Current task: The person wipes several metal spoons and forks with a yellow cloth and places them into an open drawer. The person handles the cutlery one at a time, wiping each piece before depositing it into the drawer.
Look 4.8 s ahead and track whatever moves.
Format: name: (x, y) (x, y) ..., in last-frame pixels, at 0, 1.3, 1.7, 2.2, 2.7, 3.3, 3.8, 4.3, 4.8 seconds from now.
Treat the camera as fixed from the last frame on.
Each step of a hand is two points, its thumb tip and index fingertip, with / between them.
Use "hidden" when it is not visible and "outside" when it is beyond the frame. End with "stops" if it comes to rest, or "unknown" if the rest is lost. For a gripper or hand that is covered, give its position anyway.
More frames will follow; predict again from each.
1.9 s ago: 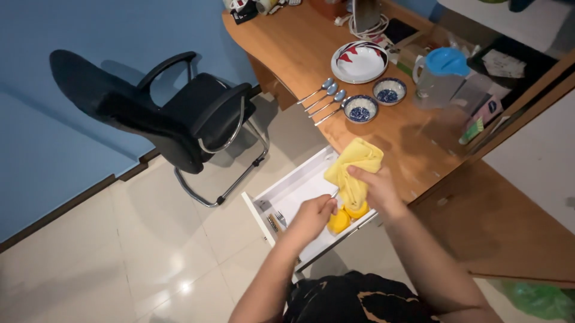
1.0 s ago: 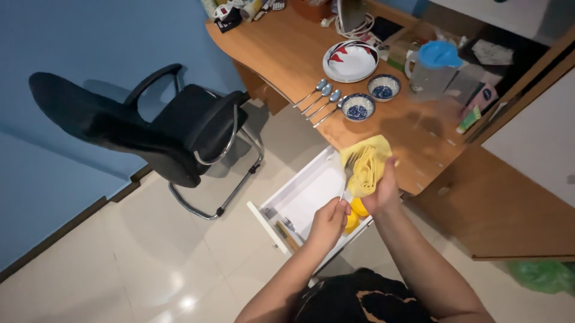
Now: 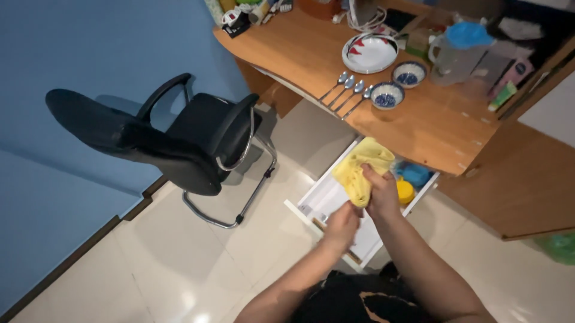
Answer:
yellow cloth: (361, 170) (387, 162) (396, 150) (404, 152) (395, 151) (371, 152) (354, 170) (357, 183) (365, 190)
metal fork: hidden (371, 188) hidden hidden hidden hidden hidden hidden (345, 204)
left hand: (357, 216)/(363, 215) (374, 196)/(376, 208) (387, 192)/(396, 195) (394, 191)/(401, 197) (383, 181)/(387, 191) (359, 184)/(364, 193) (337, 201)/(340, 211) (336, 208)/(335, 221) (337, 211)/(339, 225)
right hand: (361, 165)/(363, 160) (381, 164)/(387, 151) (390, 143)/(396, 139) (397, 146)/(401, 136) (389, 150)/(391, 140) (366, 148)/(371, 138) (350, 167)/(358, 156) (351, 182)/(363, 171) (357, 191)/(364, 173)

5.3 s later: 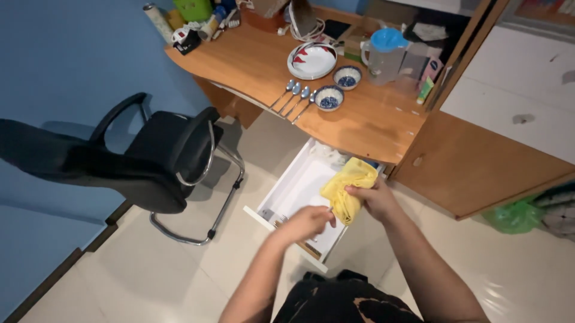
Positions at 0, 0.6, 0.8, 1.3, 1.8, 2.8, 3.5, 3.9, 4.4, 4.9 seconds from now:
yellow cloth: (349, 188) (364, 180) (379, 173) (361, 172) (325, 168) (339, 164) (354, 169) (364, 172) (366, 173) (368, 190)
metal fork: (332, 209) (341, 202) hidden hidden hidden hidden hidden hidden hidden hidden
left hand: (329, 216)/(334, 226) (342, 206)/(346, 218) (365, 206)/(371, 218) (349, 208)/(354, 219) (315, 205)/(320, 213) (314, 194)/(317, 201) (345, 205)/(345, 213) (352, 203)/(350, 214) (351, 204)/(347, 214) (349, 217)/(347, 228)
right hand: (341, 190)/(348, 173) (358, 178)/(367, 165) (376, 167)/(383, 160) (357, 167)/(368, 160) (319, 164)/(331, 158) (337, 161)/(347, 156) (353, 166)/(360, 158) (361, 171)/(362, 165) (363, 173)/(364, 167) (365, 192)/(367, 185)

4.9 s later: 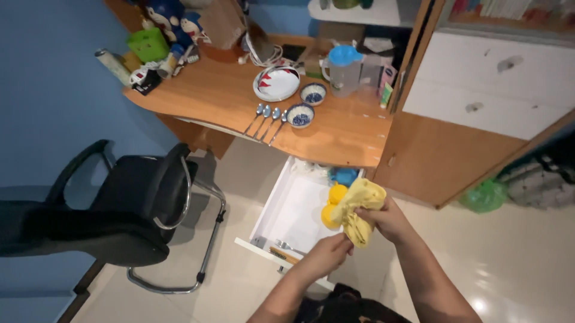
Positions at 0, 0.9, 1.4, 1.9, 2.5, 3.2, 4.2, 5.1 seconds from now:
yellow cloth: (358, 208) (332, 202) (334, 195) (338, 191) (332, 189) (315, 188) (310, 194) (332, 191)
left hand: (348, 241)/(348, 253) (321, 233)/(320, 244) (324, 228)/(322, 240) (328, 222)/(325, 235) (317, 225)/(317, 233) (286, 212)/(285, 221) (274, 214)/(274, 224) (317, 229)/(316, 234)
right hand: (356, 211)/(356, 204) (331, 202)/(332, 193) (334, 191)/(334, 187) (338, 188)/(340, 181) (332, 186)/(336, 181) (313, 186)/(319, 177) (307, 194)/(314, 185) (331, 188)/(334, 182)

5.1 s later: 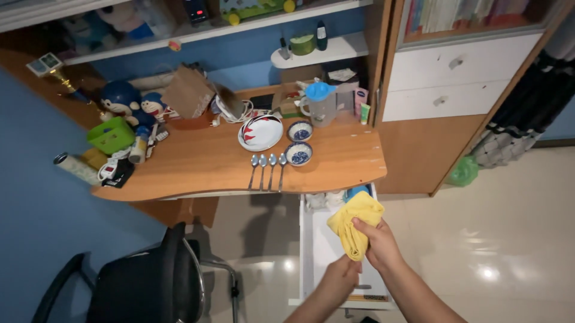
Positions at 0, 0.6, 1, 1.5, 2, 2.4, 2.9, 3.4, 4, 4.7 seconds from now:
yellow cloth: (355, 223) (373, 227) (386, 235) (385, 242) (396, 243) (406, 247) (418, 243) (428, 231) (395, 232) (383, 227)
metal fork: hidden hidden hidden hidden hidden hidden hidden (398, 257) (388, 261) (376, 265)
left hand: (356, 266)/(358, 272) (375, 270)/(378, 278) (370, 268)/(372, 280) (377, 275)/(379, 287) (379, 272)/(383, 265) (373, 276)/(377, 265) (389, 280)/(387, 291) (390, 280)/(392, 291) (390, 270)/(392, 284) (377, 273)/(380, 286)
right hand: (354, 220)/(352, 213) (372, 224)/(370, 215) (384, 235)/(382, 223) (384, 244)/(381, 232) (395, 257)/(386, 231) (412, 268)/(385, 227) (427, 264)/(399, 222) (417, 250)/(402, 223) (395, 233)/(398, 219) (385, 226)/(390, 212)

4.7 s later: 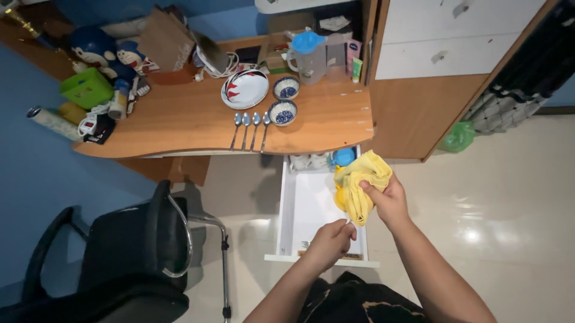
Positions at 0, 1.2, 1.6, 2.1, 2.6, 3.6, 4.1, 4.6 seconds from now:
yellow cloth: (362, 184) (289, 177) (317, 170) (279, 186) (369, 170) (365, 213) (345, 194) (332, 187)
metal fork: (349, 221) (274, 198) (280, 197) (285, 188) (302, 215) (311, 209) (316, 206) hidden
left hand: (350, 228)/(351, 240) (275, 204)/(274, 216) (271, 212)/(273, 223) (278, 211)/(281, 219) (288, 231)/(287, 244) (336, 229)/(335, 241) (312, 209)/(307, 221) (312, 196)/(313, 203)
right hand: (363, 183)/(370, 170) (287, 171)/(296, 163) (319, 163)/(330, 160) (272, 185)/(285, 171) (371, 164)/(379, 158) (362, 201)/(379, 198) (348, 183)/(362, 184) (337, 188)/(344, 185)

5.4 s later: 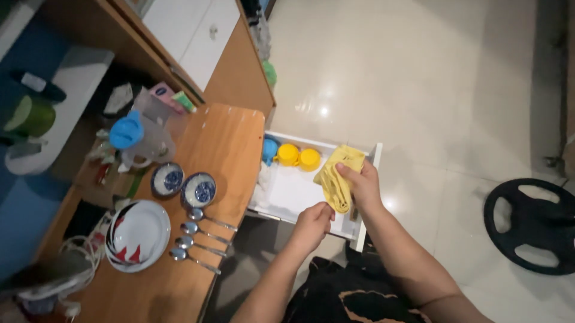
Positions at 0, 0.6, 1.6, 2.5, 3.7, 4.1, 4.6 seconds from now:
yellow cloth: (339, 177) (349, 156) (348, 153) (312, 168) (313, 154) (322, 156) (330, 157)
metal fork: hidden (319, 190) hidden (317, 197) (210, 273) (206, 288) (197, 281)
left hand: (327, 208)/(333, 219) (322, 206)/(332, 214) (358, 189)/(367, 195) (321, 207)/(332, 210) (222, 286)/(227, 284) (222, 281)/(216, 290) (213, 282)/(205, 291)
right hand: (335, 165)/(343, 159) (350, 137)/(352, 132) (344, 142)/(346, 133) (315, 156)/(309, 153) (315, 142)/(310, 142) (324, 143)/(320, 142) (332, 144)/(327, 142)

